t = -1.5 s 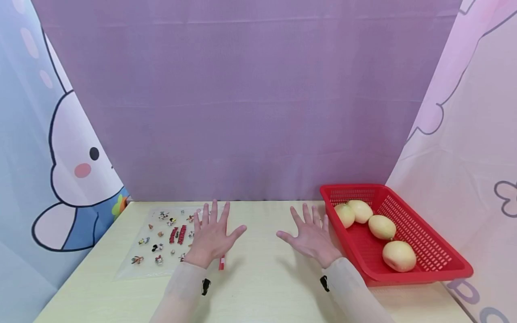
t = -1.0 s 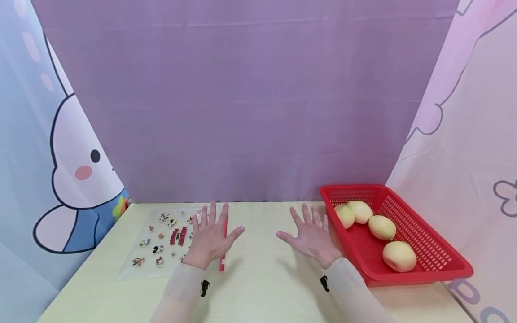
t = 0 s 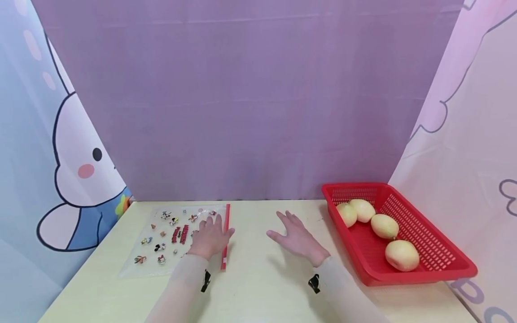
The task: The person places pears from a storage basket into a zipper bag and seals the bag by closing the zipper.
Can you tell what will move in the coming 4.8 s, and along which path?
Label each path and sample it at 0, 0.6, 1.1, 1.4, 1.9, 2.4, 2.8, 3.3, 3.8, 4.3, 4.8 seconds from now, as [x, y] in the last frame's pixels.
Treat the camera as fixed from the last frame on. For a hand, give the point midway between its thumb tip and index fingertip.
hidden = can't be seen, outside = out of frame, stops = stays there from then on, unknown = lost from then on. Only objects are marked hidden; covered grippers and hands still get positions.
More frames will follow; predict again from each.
clear cartoon-print zipper bag with red zip: [179, 239] [179, 239] [181, 239] [183, 239] [192, 240] [198, 243] [208, 246] [216, 247] [220, 243] [240, 237] [240, 234]
left hand: [223, 223] [221, 235] [221, 239] [220, 237] [224, 238] [233, 239] [244, 240] [253, 239] [253, 233] [244, 217] [236, 212]
right hand: [271, 222] [265, 223] [260, 226] [257, 229] [254, 233] [251, 233] [253, 234] [254, 230] [257, 227] [263, 222] [276, 220]

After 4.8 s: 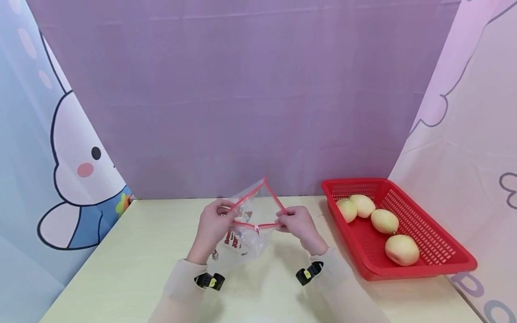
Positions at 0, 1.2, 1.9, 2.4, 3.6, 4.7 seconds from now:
clear cartoon-print zipper bag with red zip: [240, 231] [242, 234] [255, 223] [252, 215] [263, 226] [265, 230]
left hand: [236, 209] [230, 212] [239, 196] [232, 191] [250, 193] [254, 197]
right hand: [275, 217] [290, 216] [290, 191] [301, 187] [297, 195] [330, 197]

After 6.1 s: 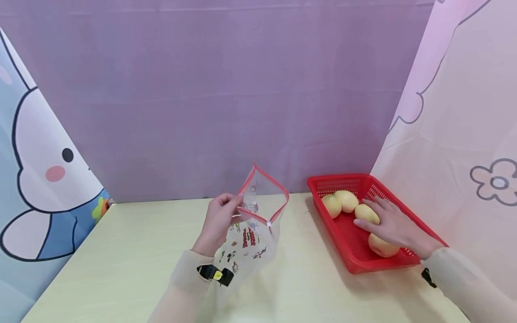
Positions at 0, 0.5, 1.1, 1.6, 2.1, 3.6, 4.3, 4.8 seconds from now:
pale yellow pear: [384, 244] [384, 244] [381, 242] [380, 243] [379, 239] [366, 194] [341, 184] [322, 181]
right hand: [359, 213] [360, 227] [366, 238] [365, 242] [367, 242] [356, 190] [329, 181] [310, 179]

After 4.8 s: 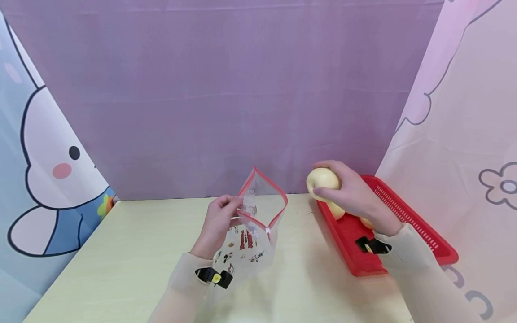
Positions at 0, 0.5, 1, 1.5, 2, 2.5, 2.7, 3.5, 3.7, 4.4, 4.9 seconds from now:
pale yellow pear: [323, 184] [303, 182] [284, 185] [278, 190] [274, 195] [272, 196] [268, 214] [237, 272] stops
right hand: [313, 180] [292, 179] [273, 181] [266, 186] [262, 192] [261, 191] [264, 189] [272, 191] [275, 191] [295, 189] [306, 188]

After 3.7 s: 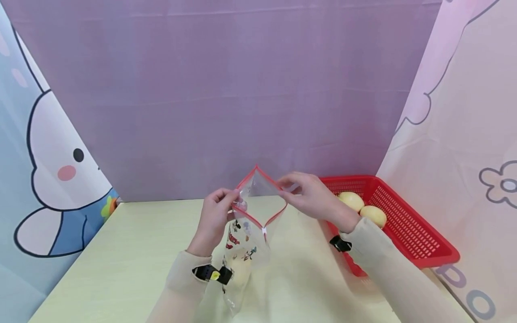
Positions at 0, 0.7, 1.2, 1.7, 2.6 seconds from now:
right hand: [276, 191] [295, 189] [307, 188] [318, 184] [344, 191]

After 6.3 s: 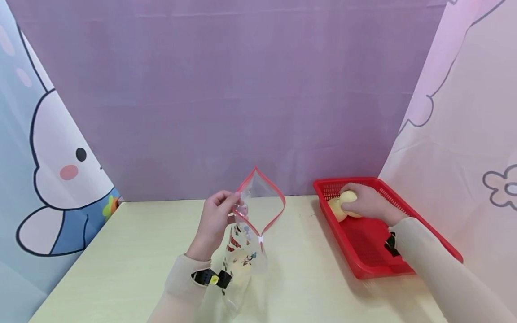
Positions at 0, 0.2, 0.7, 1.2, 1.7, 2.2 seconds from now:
pale yellow pear: [351, 203] [348, 200] [342, 193] [338, 187] [333, 181] [322, 178]
right hand: [340, 205] [338, 200] [333, 193] [328, 185] [322, 177] [313, 172]

